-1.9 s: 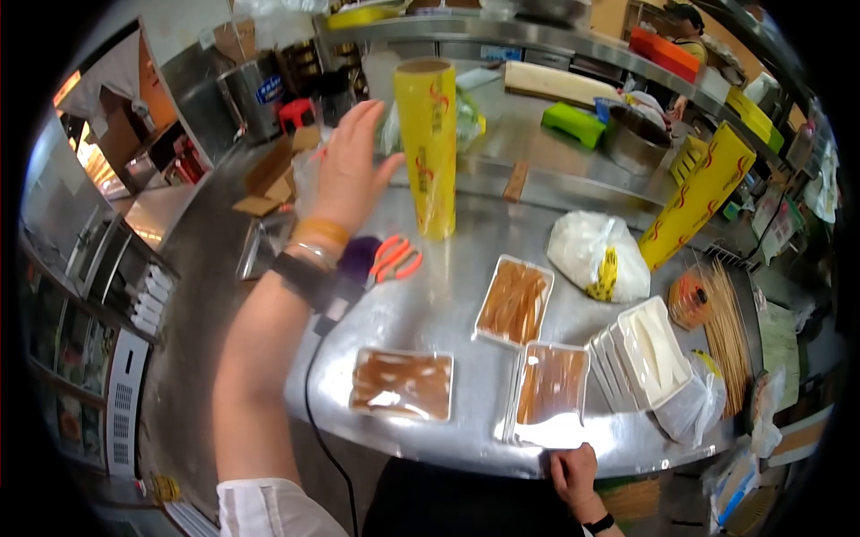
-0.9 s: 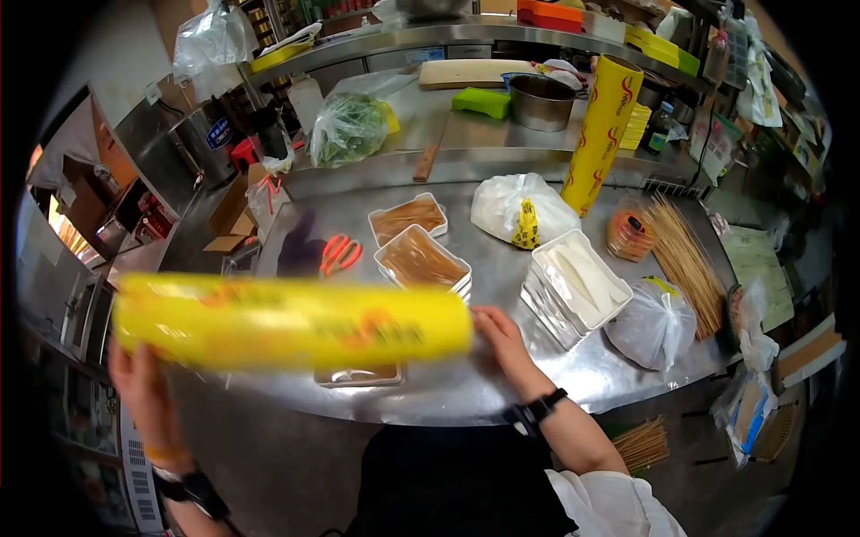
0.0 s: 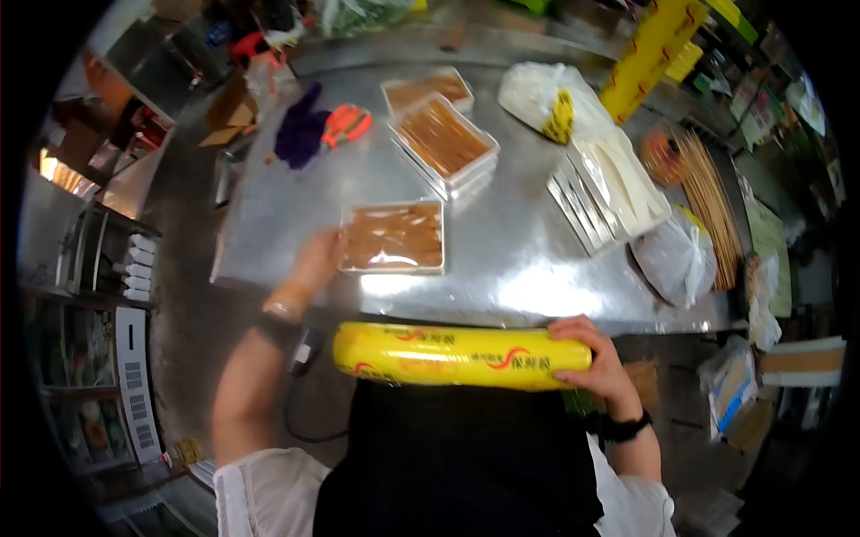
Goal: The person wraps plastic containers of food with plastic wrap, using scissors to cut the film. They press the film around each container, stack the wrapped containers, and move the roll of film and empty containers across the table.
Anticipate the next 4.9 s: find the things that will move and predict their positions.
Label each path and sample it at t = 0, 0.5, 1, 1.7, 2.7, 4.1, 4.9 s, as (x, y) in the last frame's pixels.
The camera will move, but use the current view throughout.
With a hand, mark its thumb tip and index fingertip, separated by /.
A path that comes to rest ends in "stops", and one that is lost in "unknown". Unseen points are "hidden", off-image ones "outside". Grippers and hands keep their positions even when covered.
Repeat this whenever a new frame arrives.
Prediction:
yellow roll of plastic wrap: (462, 357) (485, 359) (478, 355) (487, 353) (473, 350) (462, 370) (466, 353)
white tray of brown strips: (392, 238) (461, 253) stops
left hand: (347, 240)/(344, 234) (410, 373)/(422, 327) (409, 363)/(414, 327) (409, 356)/(418, 323) (443, 355)/(444, 340) (356, 363)/(363, 362) (321, 250)/(316, 264)
right hand: (556, 376)/(555, 341) (556, 371)/(556, 341) (565, 344)/(561, 340) (541, 373)/(545, 367) (526, 386)/(533, 375) (570, 378)/(572, 375) (567, 253)/(583, 246)

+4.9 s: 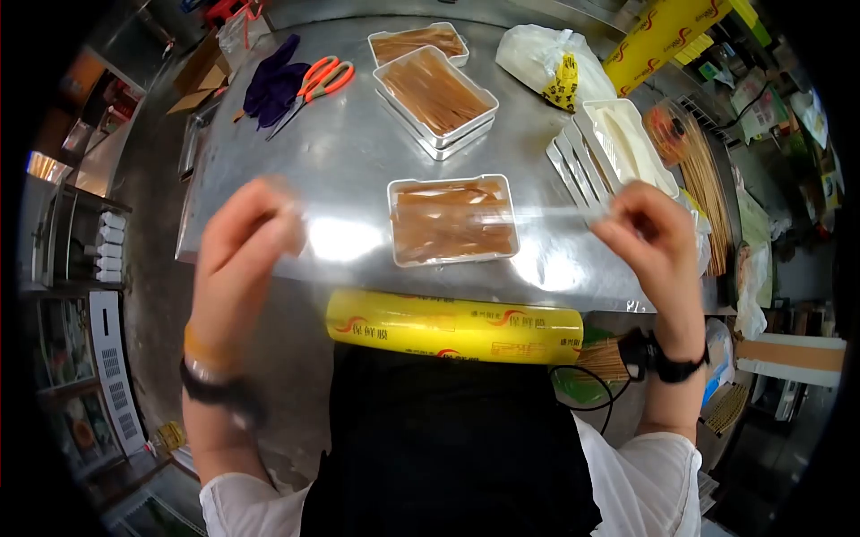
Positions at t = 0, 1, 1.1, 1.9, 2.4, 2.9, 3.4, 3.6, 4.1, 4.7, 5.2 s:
white tray of brown strips: (453, 220) (471, 256) (473, 258) (473, 304) (469, 310) (473, 310) (475, 308) (480, 325) (480, 369) (496, 357) (478, 354)
left hand: (293, 219)/(287, 237) (407, 189)/(399, 206) (408, 188)/(400, 206) (397, 253)/(388, 252) (399, 274)/(413, 268) (406, 283)/(417, 281) (399, 280)/(415, 273) (414, 296)/(426, 273) (478, 284)/(493, 272) (475, 306)/(480, 283) (490, 313)/(498, 286)
right hand: (594, 229)/(610, 223) (540, 194)/(538, 200) (540, 192)/(539, 199) (535, 241)/(544, 244) (534, 260)/(519, 258) (533, 259)/(521, 264) (534, 250)/(515, 267) (555, 258)/(538, 284) (559, 297)/(548, 331) (597, 324)/(612, 306) (597, 284)/(583, 283)

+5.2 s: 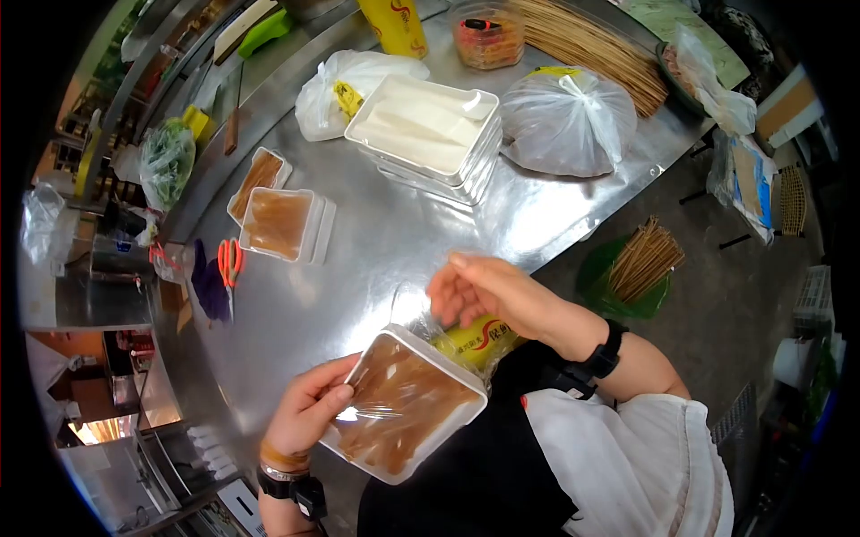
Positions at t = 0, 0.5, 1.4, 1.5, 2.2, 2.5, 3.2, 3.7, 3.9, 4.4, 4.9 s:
white tray of brown strips: (403, 405) (400, 404) (405, 405) (405, 407) (408, 412) (410, 412) (403, 389) (401, 394) (399, 389) stops
left hand: (352, 390)/(363, 357) (347, 390)/(356, 357) (356, 392)/(365, 356) (354, 391)/(363, 355) (381, 378)/(404, 328) (402, 354)/(407, 298) (323, 405)/(306, 396) (290, 369)/(297, 362) (292, 377)/(323, 363) (299, 374)/(312, 369) (286, 403)/(298, 401)
right hand: (439, 296)/(433, 300) (436, 305)/(439, 320) (420, 277)/(420, 297) (414, 288)/(414, 307) (400, 423)/(379, 429) (373, 337)/(398, 338) (390, 331)/(397, 330) (389, 344)/(392, 338) stops

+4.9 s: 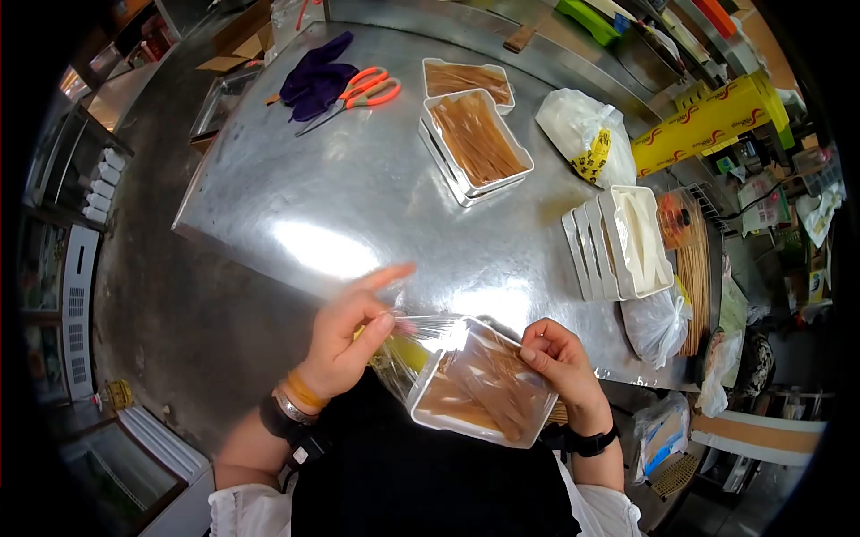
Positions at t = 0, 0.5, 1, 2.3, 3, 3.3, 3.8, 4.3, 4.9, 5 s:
white tray of brown strips: (485, 383) (475, 384) (471, 386) (441, 340) (440, 351) (473, 343) (534, 320) (526, 296) (521, 259) (530, 254)
orange-handled scissors: (353, 97) (353, 97) (353, 97) (345, 100) (555, 296) (732, 395) (599, 417) (538, 402) (420, 363) (407, 364)
left hand: (385, 312)/(390, 318) (445, 301)/(447, 312) (429, 339)/(432, 328) (424, 313)/(414, 312) (409, 307)/(420, 303) (425, 289)/(443, 292) (491, 261)/(519, 266) (469, 221)/(509, 240) (435, 182)/(473, 201) (440, 170)/(480, 195)
right hand: (522, 352)/(526, 346) (523, 357)/(527, 348) (511, 347)/(512, 345) (361, 86)/(353, 78) (528, 309)/(521, 244) (718, 409)/(726, 370) (592, 439)/(616, 407) (535, 428)/(549, 385) (421, 388)/(422, 342) (403, 385)/(407, 342)

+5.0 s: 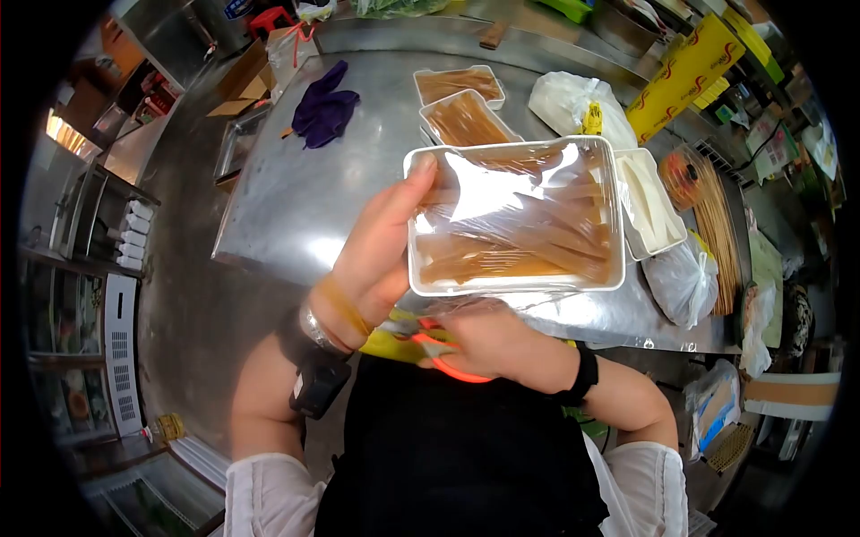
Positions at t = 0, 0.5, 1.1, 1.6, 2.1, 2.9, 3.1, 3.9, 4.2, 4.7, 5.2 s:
white tray of brown strips: (515, 216) (452, 175) (387, 227) (386, 221) (399, 226) (410, 227) (403, 235) (422, 335) (432, 363) (451, 380) (481, 307)
orange-handled scissors: (430, 338) (494, 283) (521, 264) stops
left hand: (423, 160)/(464, 175) (361, 142)/(417, 141) (328, 198)/(376, 188) (327, 189)/(374, 183) (337, 190)/(385, 189) (346, 188)/(393, 184) (346, 189)/(394, 185) (366, 249)/(382, 253) (388, 278)/(400, 275) (414, 276)/(427, 273) (443, 247)/(454, 244)
right hand: (432, 362)/(431, 322) (501, 292)/(495, 264) (582, 275)/(569, 268) (550, 284)/(536, 280) (547, 274)/(538, 270) (538, 329)/(527, 318) (534, 341)/(525, 342) (547, 310)/(552, 304) (523, 342)/(536, 334) (464, 308)/(465, 277) (527, 271)/(526, 278)

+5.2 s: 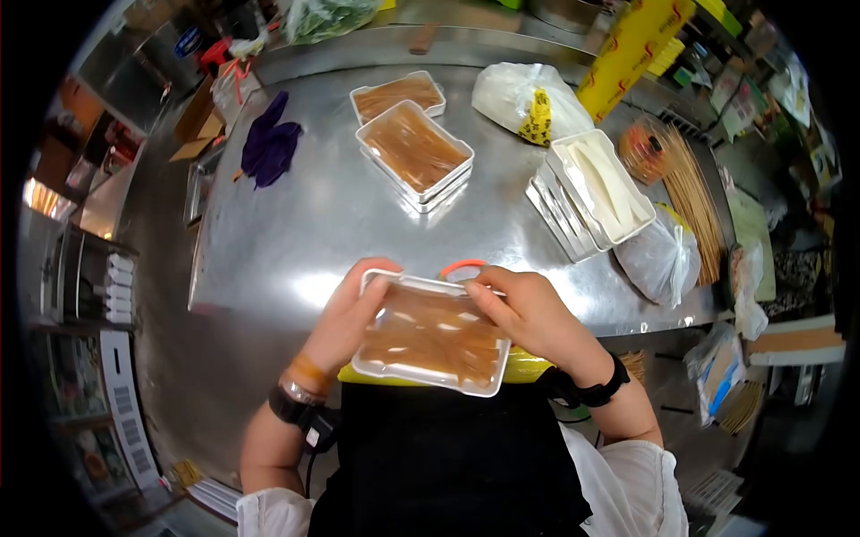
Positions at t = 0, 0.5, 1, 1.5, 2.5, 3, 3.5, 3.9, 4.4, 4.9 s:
yellow roll of plastic wrap: (521, 365) (521, 365) (521, 365) (521, 365) (521, 365) (521, 365) (521, 365) (521, 365) (521, 365) (447, 366)
white tray of brown strips: (433, 333) (484, 269) (513, 279) (508, 380) (476, 354) (439, 368) (424, 141) (409, 139) (415, 136) (415, 136)
left hand: (385, 278)/(399, 272) (364, 303)/(384, 269) (381, 322)/(387, 313) (387, 307)/(390, 301) (395, 274)/(442, 290) (426, 322)/(441, 320) (343, 296)/(345, 286) (347, 303)/(349, 295) (324, 328)/(320, 313) (356, 393)/(357, 374)
right hand: (472, 291)/(477, 295) (531, 234)/(519, 257) (549, 239)/(532, 263) (520, 318)/(506, 325) (514, 307)/(506, 311) (460, 326)/(468, 331) (474, 121)/(467, 137) (451, 113)/(448, 130) (458, 184)/(460, 178) (485, 397)/(483, 353)

